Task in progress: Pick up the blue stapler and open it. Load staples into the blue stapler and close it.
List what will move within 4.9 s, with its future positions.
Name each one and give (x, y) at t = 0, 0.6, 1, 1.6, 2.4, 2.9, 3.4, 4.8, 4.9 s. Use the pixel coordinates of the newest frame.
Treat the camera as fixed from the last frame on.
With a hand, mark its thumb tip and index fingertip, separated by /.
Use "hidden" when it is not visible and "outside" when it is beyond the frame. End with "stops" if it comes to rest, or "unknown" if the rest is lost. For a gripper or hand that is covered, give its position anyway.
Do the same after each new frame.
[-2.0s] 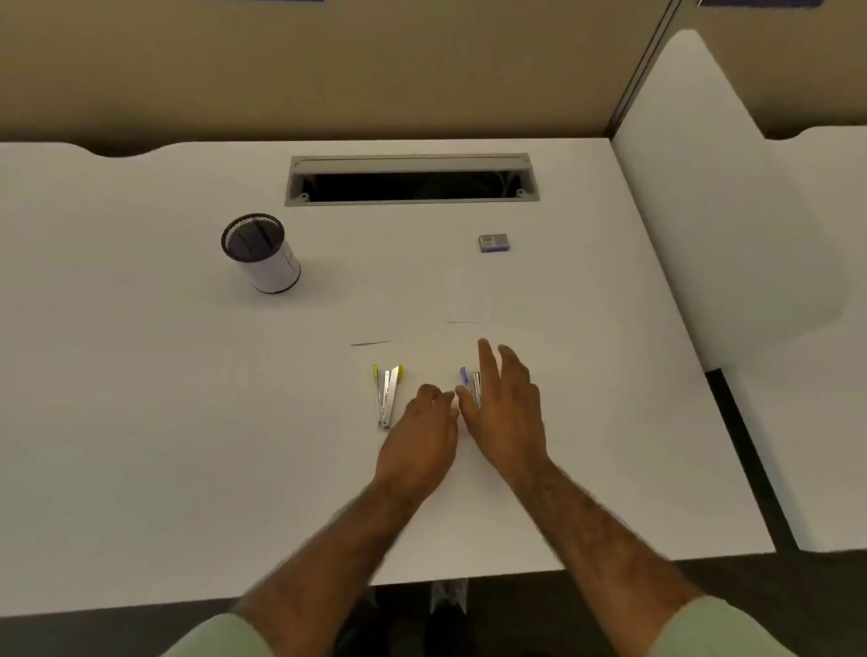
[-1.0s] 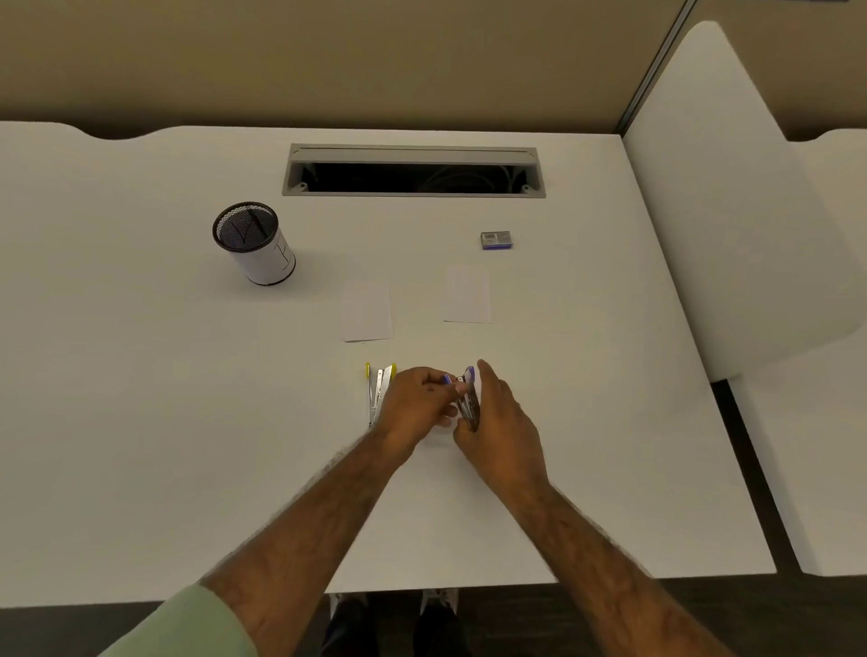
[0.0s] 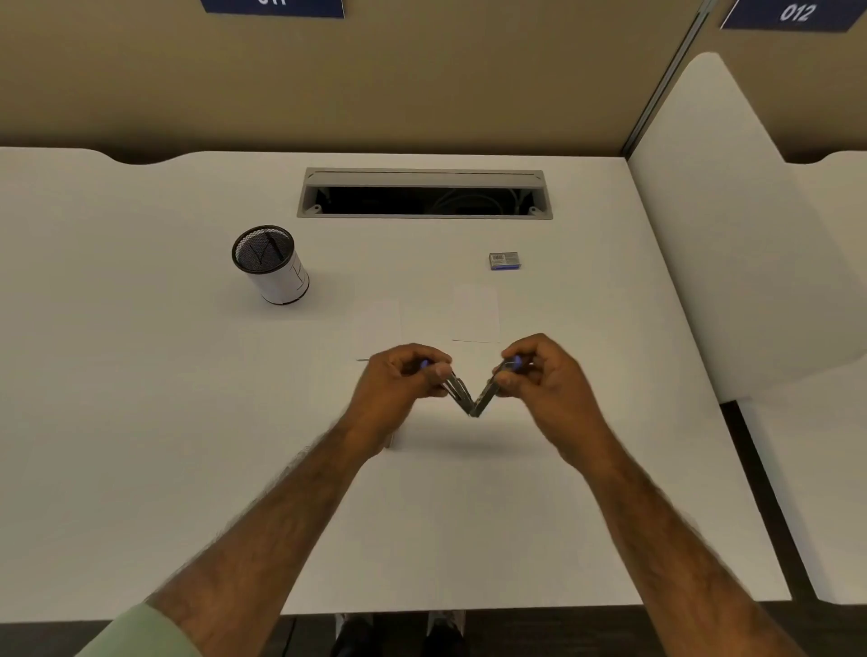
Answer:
blue stapler: (473, 396) (489, 368) (435, 369) (457, 375) (462, 366) (481, 377) (500, 349) (495, 421) (496, 422)
left hand: (449, 371)/(452, 365) (428, 366)/(434, 347) (443, 375)/(450, 350) (439, 373)/(446, 361) (425, 366)/(429, 350) (449, 380)/(449, 367) (478, 400)/(487, 358) (454, 427)/(456, 415) (454, 426)/(455, 416)
right hand: (499, 381)/(501, 362) (542, 387)/(548, 370) (472, 388)/(443, 362) (472, 381)/(445, 368) (495, 358)/(491, 364) (511, 367)/(497, 373) (514, 359)/(492, 343) (534, 462)/(525, 460) (533, 458)/(527, 460)

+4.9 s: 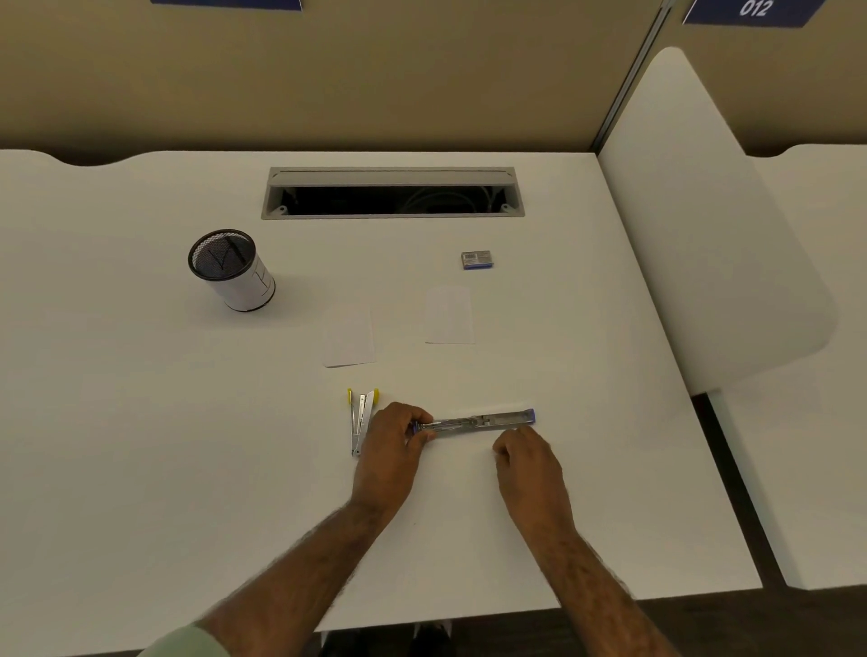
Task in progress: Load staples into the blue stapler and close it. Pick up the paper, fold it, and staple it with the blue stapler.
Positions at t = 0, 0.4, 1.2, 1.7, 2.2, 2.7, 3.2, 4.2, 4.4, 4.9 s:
small staple box: (477, 259) (477, 259) (477, 259) (477, 259) (477, 259) (477, 259) (477, 259) (464, 260) (440, 274) (384, 359)
left hand: (428, 432)/(429, 421) (437, 432)/(436, 428) (268, 383)/(228, 353) (256, 372)/(213, 342) (255, 372)/(211, 342) (255, 375)/(213, 345) (252, 368)/(217, 343) (442, 254)/(444, 258) (430, 264)/(422, 269) (372, 354)/(363, 353)
right hand: (509, 461)/(503, 463) (505, 465)/(501, 462) (476, 474)/(469, 460) (247, 271)/(247, 270) (214, 238)/(217, 236) (277, 235)/(272, 236) (489, 279)/(492, 256) (473, 269)/(475, 259) (453, 290)/(451, 272) (407, 360)/(399, 343)

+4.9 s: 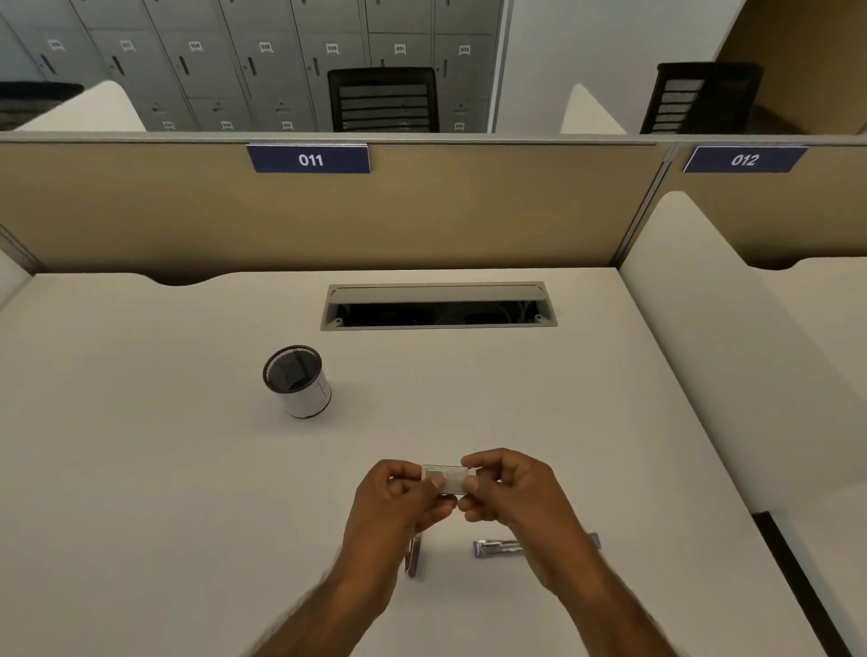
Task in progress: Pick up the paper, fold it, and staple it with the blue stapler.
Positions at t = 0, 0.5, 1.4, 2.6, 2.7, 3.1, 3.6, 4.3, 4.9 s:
small staple box: (447, 480) (437, 501) (436, 490) (426, 485) (431, 485) (434, 488) (430, 490) (432, 483) (437, 483)
left hand: (439, 477)/(428, 474) (429, 501)/(430, 489) (422, 489)/(420, 494) (415, 485)/(413, 492) (421, 484)/(417, 492) (416, 489)/(413, 500) (418, 488)/(413, 499) (416, 485)/(418, 491) (421, 484)/(424, 493)
right hand: (471, 483)/(464, 465) (465, 500)/(463, 487) (458, 485)/(474, 498) (457, 486)/(463, 483) (459, 489)/(466, 486) (478, 485)/(470, 483) (466, 488)/(457, 493) (474, 477)/(472, 485) (465, 472)/(474, 468)

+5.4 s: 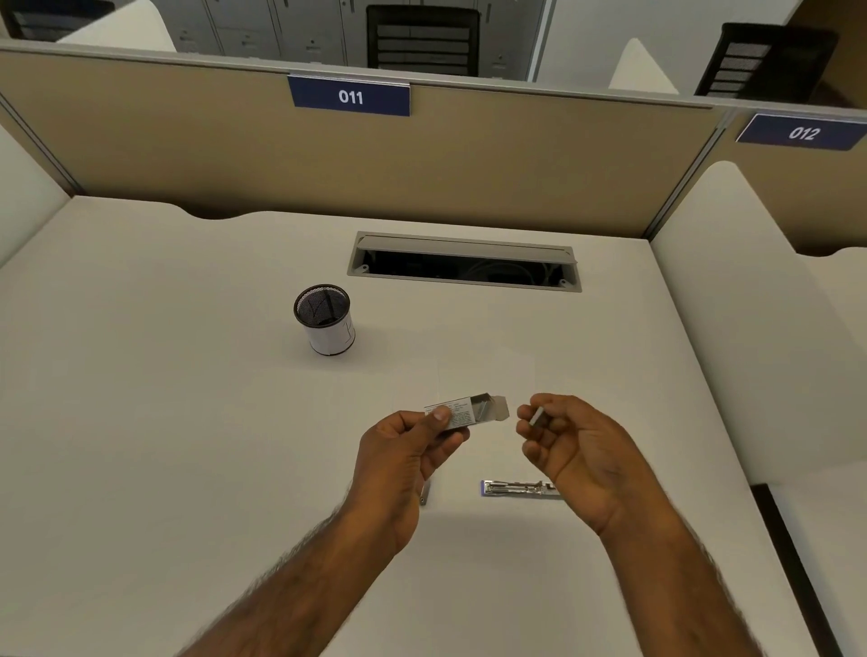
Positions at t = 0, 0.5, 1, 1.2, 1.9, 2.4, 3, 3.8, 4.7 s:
blue stapler: (524, 489) (524, 489) (524, 489) (524, 489) (524, 489) (524, 489) (524, 484) (524, 477) (506, 468)
small staple box: (463, 410) (468, 422) (464, 421) (468, 417) (519, 347) (524, 318) (526, 313) (519, 313) (519, 313)
left hand: (444, 411)/(444, 421) (454, 419)/(446, 426) (458, 414)/(437, 407) (462, 412)/(443, 404) (499, 344)/(501, 337) (510, 317)/(507, 318) (516, 303)/(506, 307) (459, 444)/(470, 443) (481, 484)/(473, 441)
right hand: (538, 407)/(529, 403) (501, 420)/(499, 416) (493, 417)/(495, 419) (496, 416)/(490, 415) (538, 358)/(536, 350) (536, 322)/(535, 324) (541, 320)/(539, 320) (536, 487)/(531, 460) (527, 479)/(529, 483)

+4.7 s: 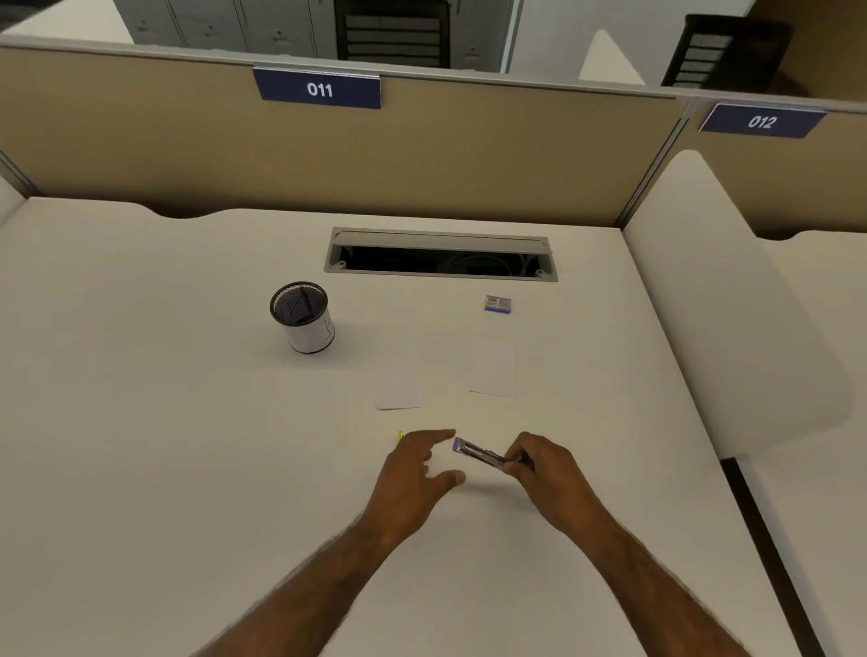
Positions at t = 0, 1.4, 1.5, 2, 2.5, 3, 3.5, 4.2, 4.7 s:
blue stapler: (488, 455) (456, 421) (456, 420) (462, 403) (474, 374) (463, 368) (469, 362) (471, 346) (471, 338)
strip of staples: hidden hidden hidden (536, 421) (457, 370) (454, 364) (463, 357) hidden hidden
left hand: (464, 473)/(455, 431) (399, 424)/(402, 408) (398, 422)/(402, 407) (399, 406)/(402, 389) (420, 383)/(423, 366) (419, 381)/(423, 362) (427, 375)/(431, 355) (427, 362)/(429, 343) (436, 360)/(436, 337)
right hand: (509, 465)/(511, 469) (546, 531)/(528, 505) (543, 536)/(525, 511) (539, 430)/(543, 418) (462, 369)/(457, 366) (470, 364)/(465, 361) (478, 355)/(474, 355) (491, 338)/(469, 322) (497, 328)/(487, 315)

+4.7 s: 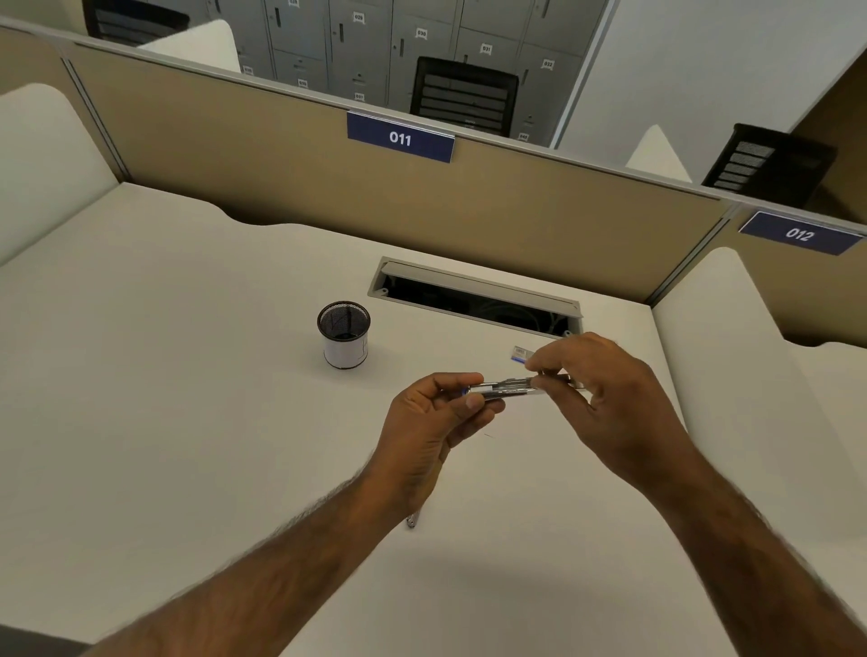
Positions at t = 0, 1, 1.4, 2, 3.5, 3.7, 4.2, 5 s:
blue stapler: (519, 386) (531, 388) (533, 388) (530, 378) (497, 413) (498, 416) (509, 466) (502, 509)
left hand: (476, 399)/(479, 378) (471, 384)/(480, 368) (471, 382)/(481, 368) (453, 374)/(462, 358) (482, 422)/(493, 384) (482, 418)/(491, 389) (480, 450)/(491, 405) (472, 453)/(474, 430)
right hand: (539, 381)/(532, 367) (520, 409)/(499, 382) (515, 406)/(497, 377) (595, 391)/(604, 367) (496, 431)/(493, 389) (496, 433)/(493, 394) (503, 478)/(515, 477) (493, 510)/(516, 514)

